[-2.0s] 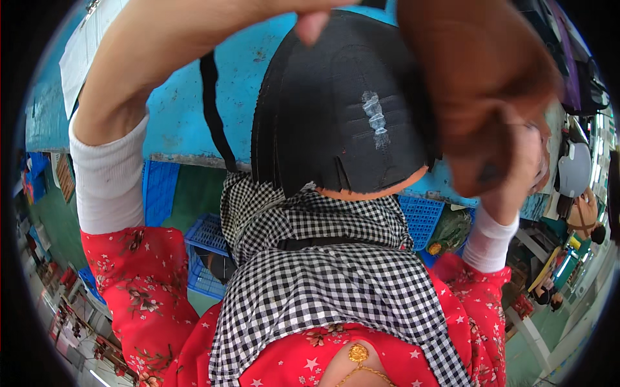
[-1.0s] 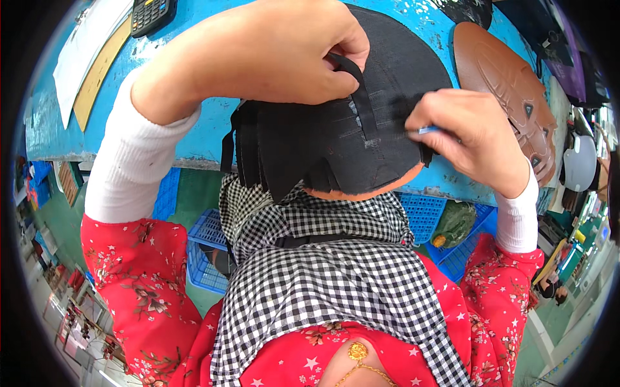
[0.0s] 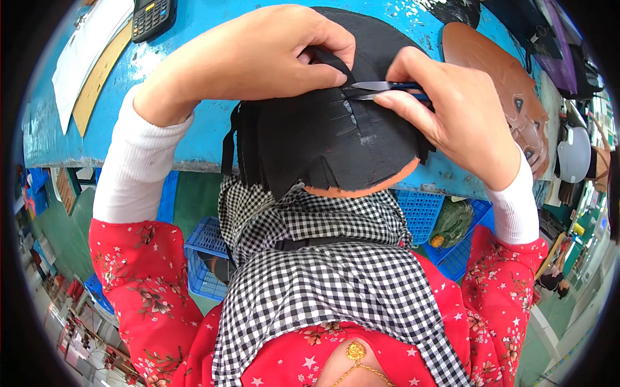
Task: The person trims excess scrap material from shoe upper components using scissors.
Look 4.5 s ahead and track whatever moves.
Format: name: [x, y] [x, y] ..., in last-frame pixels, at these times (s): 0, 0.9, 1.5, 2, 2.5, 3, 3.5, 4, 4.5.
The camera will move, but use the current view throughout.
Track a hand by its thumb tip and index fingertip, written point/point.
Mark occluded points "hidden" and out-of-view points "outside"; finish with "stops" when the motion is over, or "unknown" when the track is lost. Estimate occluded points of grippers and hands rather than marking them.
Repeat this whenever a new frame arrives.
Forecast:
blue-handled thread snips: [389, 90] [507, 108] [548, 123] [421, 136] [403, 81] [342, 149] [467, 126] [543, 120] [408, 134]
long black fabric tape: [338, 64] [198, 90] [364, 88] [349, 72] [348, 62] [353, 28] [238, 99] [355, 89] [345, 70]
brown shoe upper with black lining: [347, 106] [353, 99] [499, 90] [499, 90] [499, 90] [499, 90] hidden hidden hidden
brown shoe upper with black lining: hidden hidden [363, 105] [363, 105] [363, 105] [363, 105] [511, 104] [507, 113] [507, 113]
left hand: [336, 79]/[332, 65] outside/[312, 1] [363, 102]/[357, 94] [348, 83]/[339, 62] [339, 79]/[340, 66] [363, 44]/[357, 45] [348, 37]/[342, 44] [357, 110]/[353, 97] [345, 85]/[342, 67]
right hand: [387, 100]/[403, 79] [389, 111]/[398, 85] [546, 131]/[541, 119] [415, 138]/[418, 123] [407, 89]/[419, 72] [370, 151]/[363, 114] [515, 150]/[541, 127] [530, 128]/[527, 114] [404, 143]/[408, 130]

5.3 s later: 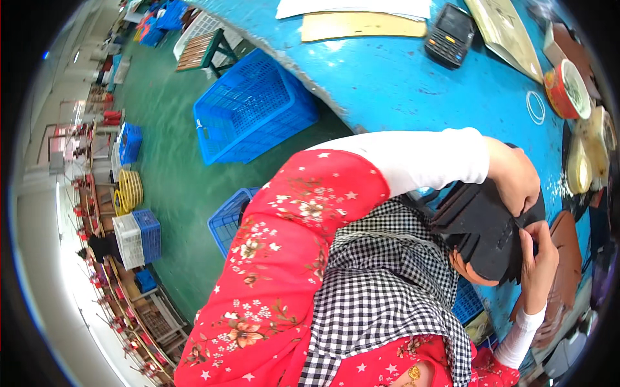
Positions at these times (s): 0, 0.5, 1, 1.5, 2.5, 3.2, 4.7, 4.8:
blue-handled thread snips: [494, 245] [483, 237] [553, 330] [530, 278] [528, 235] hidden [525, 235] [526, 233]
long black fabric tape: [527, 185] [535, 176] [466, 173] [451, 180] [457, 181] [488, 169] [467, 167] [463, 163]
brown shoe upper with black lining: [502, 227] [503, 216] [560, 280] [566, 287] [566, 287] hidden hidden hidden
brown shoe upper with black lining: hidden hidden [504, 225] [504, 225] [504, 225] [564, 261] [567, 287] [567, 287]
left hand: [511, 211]/[514, 208] [534, 191]/[534, 183] [519, 212]/[516, 202] [503, 226]/[502, 221] [516, 204]/[521, 196] [556, 183]/[551, 177] [527, 217]/[522, 209] [527, 215]/[520, 206]
right hand: [526, 233]/[532, 234] [485, 242]/[504, 216] [559, 328]/[566, 317] [527, 280]/[533, 277] [525, 236]/[535, 236] [548, 285]/[567, 270] [519, 239]/[533, 239] [521, 236]/[533, 236]

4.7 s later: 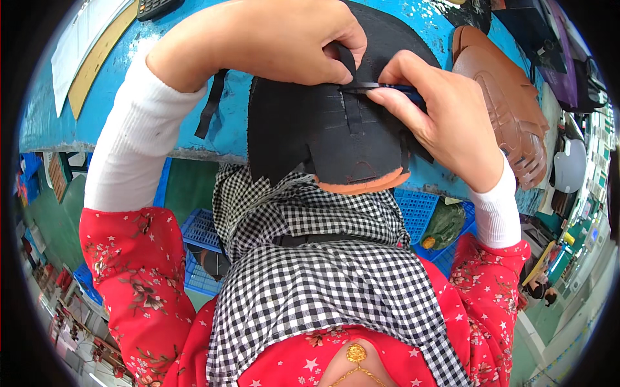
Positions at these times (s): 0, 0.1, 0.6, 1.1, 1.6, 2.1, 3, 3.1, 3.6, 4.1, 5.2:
blue-handled thread snips: [383, 88] [382, 85] [321, 145] [540, 149] [383, 136] [388, 106] [310, 133] [354, 93] [546, 167] [396, 146] [394, 104]
long black fabric tape: [214, 97] [214, 96] [236, 64] [232, 95] [348, 76] [344, 66] [253, 50] [225, 42] [361, 96] [355, 101] [343, 76]
brown shoe upper with black lining: [341, 102] [341, 102] [341, 102] [492, 110] [493, 109] [493, 109] [493, 109] [493, 109] hidden hidden hidden
brown shoe upper with black lining: hidden hidden hidden [349, 106] [349, 106] [349, 106] [349, 106] [345, 86] [488, 118] stops
left hand: [349, 70]/[342, 66] [351, 67]/[342, 65] [367, 4]/[364, 15] [363, 111]/[357, 98] [338, 85]/[334, 68] [351, 79]/[342, 73] outside/[362, 2] outside [360, 118]/[355, 108] [353, 117]/[350, 107] [340, 96]/[350, 79]
right hand: [377, 98]/[400, 84] [377, 93]/[398, 81] [346, 132]/[352, 99] [544, 156]/[542, 137] [394, 137]/[400, 128] [385, 112]/[395, 97] [344, 134]/[350, 98] [366, 109]/[375, 78] [546, 161]/[540, 147] [403, 149]/[406, 137] [385, 110]/[405, 94]

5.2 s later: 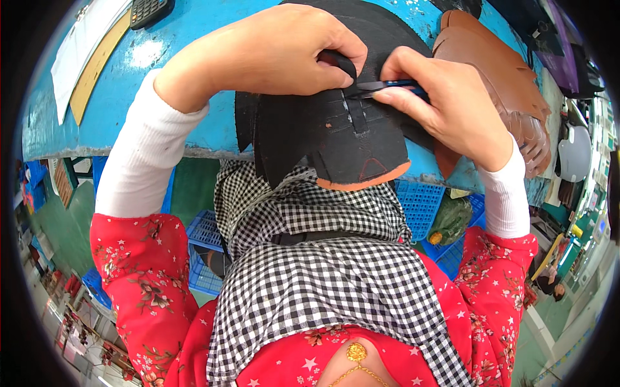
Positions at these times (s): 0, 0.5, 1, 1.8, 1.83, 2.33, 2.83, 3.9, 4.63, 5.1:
blue-handled thread snips: [392, 88] hidden hidden [401, 129] [394, 129] [386, 102] [401, 89] hidden [388, 131] [388, 103]
long black fabric tape: [339, 63] [349, 36] outside [356, 90] [356, 91] [344, 63] [342, 51] [329, 42] [353, 89] [343, 68]
brown shoe upper with black lining: [344, 102] [344, 102] [502, 77] [487, 90] [487, 90] [487, 90] [487, 90] hidden hidden hidden
brown shoe upper with black lining: hidden hidden [342, 97] [342, 97] [342, 97] [342, 97] [342, 97] [493, 92] [490, 86] [490, 86]
left hand: [337, 83]/[346, 66] [364, 51]/[360, 46] outside [348, 103]/[347, 94] [348, 104]/[347, 93] [340, 76]/[335, 64] [341, 70]/[343, 55] [346, 71]/[340, 60] [348, 90]/[346, 77] [340, 81]/[339, 68]
right hand: [383, 94]/[403, 77] [367, 135]/[362, 97] [509, 121]/[514, 91] [405, 135]/[409, 124] [402, 135]/[404, 123] [388, 110]/[396, 94] [386, 100]/[401, 87] [540, 130]/[533, 112] [397, 132]/[397, 120] [389, 107]/[399, 91]

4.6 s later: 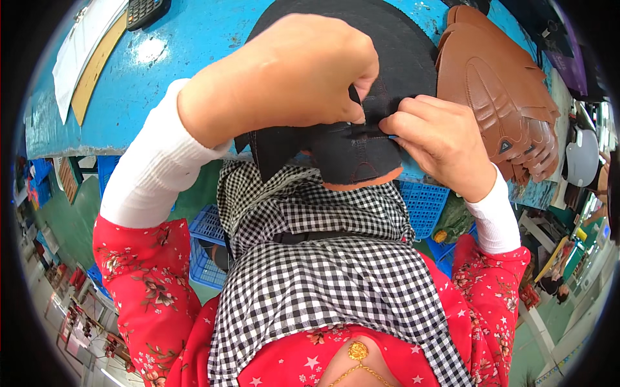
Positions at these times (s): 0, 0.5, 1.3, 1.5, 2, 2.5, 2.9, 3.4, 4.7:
blue-handled thread snips: [389, 136] [390, 110] [403, 105] [393, 95] [368, 150] [477, 107] [561, 151] [389, 115] [320, 122]
long black fabric tape: [355, 96] [345, 74] [344, 63] [347, 63] [353, 49] [353, 60] [352, 71] [352, 68] hidden
brown shoe upper with black lining: [349, 104] [349, 104] [349, 104] [349, 104] [349, 104] [434, 82] [493, 100] stops
left hand: [350, 96]/[348, 83] [341, 88]/[340, 74] [344, 79]/[340, 73] [348, 79]/[344, 73] [360, 67]/[357, 65] outside [361, 97]/[357, 93] [350, 77]/[341, 64] [355, 14]/[350, 24]
right hand: [399, 138]/[398, 126] [391, 113]/[402, 97] [394, 115]/[406, 92] [382, 106]/[401, 85] [379, 150]/[371, 101] [453, 106]/[444, 110] [565, 152]/[556, 130] [401, 119]/[405, 108] [350, 115]/[352, 83]

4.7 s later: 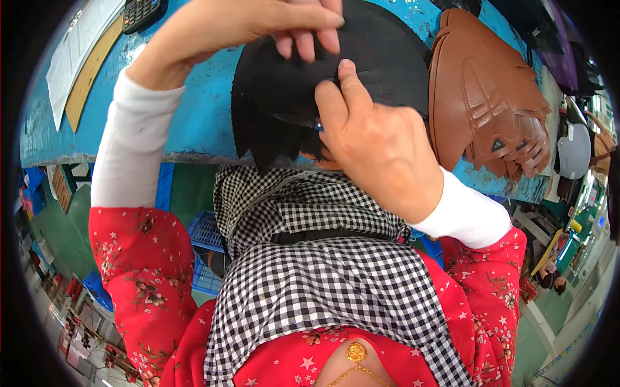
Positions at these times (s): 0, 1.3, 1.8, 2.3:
blue-handled thread snips: [310, 123] [388, 96] [374, 74] [377, 63]
left hand: [341, 17]/[337, 27] [339, 74]/[322, 69] [312, 159]/[355, 125] [314, 150]/[342, 128]
right hand: [339, 115]/[341, 85] [390, 103]/[390, 91] [381, 83]/[381, 73] [377, 77]/[378, 64]

